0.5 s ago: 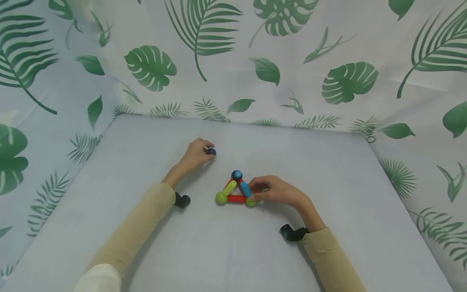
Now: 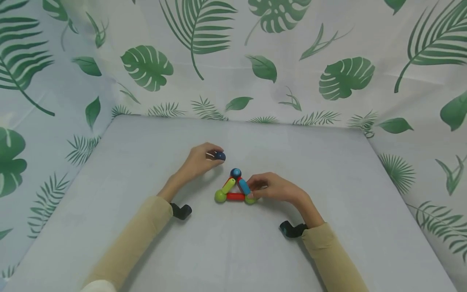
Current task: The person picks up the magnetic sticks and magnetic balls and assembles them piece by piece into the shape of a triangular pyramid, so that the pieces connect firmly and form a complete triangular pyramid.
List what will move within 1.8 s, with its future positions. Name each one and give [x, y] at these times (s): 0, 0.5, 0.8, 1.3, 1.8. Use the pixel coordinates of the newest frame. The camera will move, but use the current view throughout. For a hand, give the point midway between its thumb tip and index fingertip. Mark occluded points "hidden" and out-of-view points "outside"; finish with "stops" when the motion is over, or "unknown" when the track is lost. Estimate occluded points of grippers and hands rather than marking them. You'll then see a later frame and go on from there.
dark blue magnetic ball: [220, 157] [234, 168] [237, 173] stops
left hand: [230, 156] [244, 168] [247, 174] [247, 179] [232, 190]

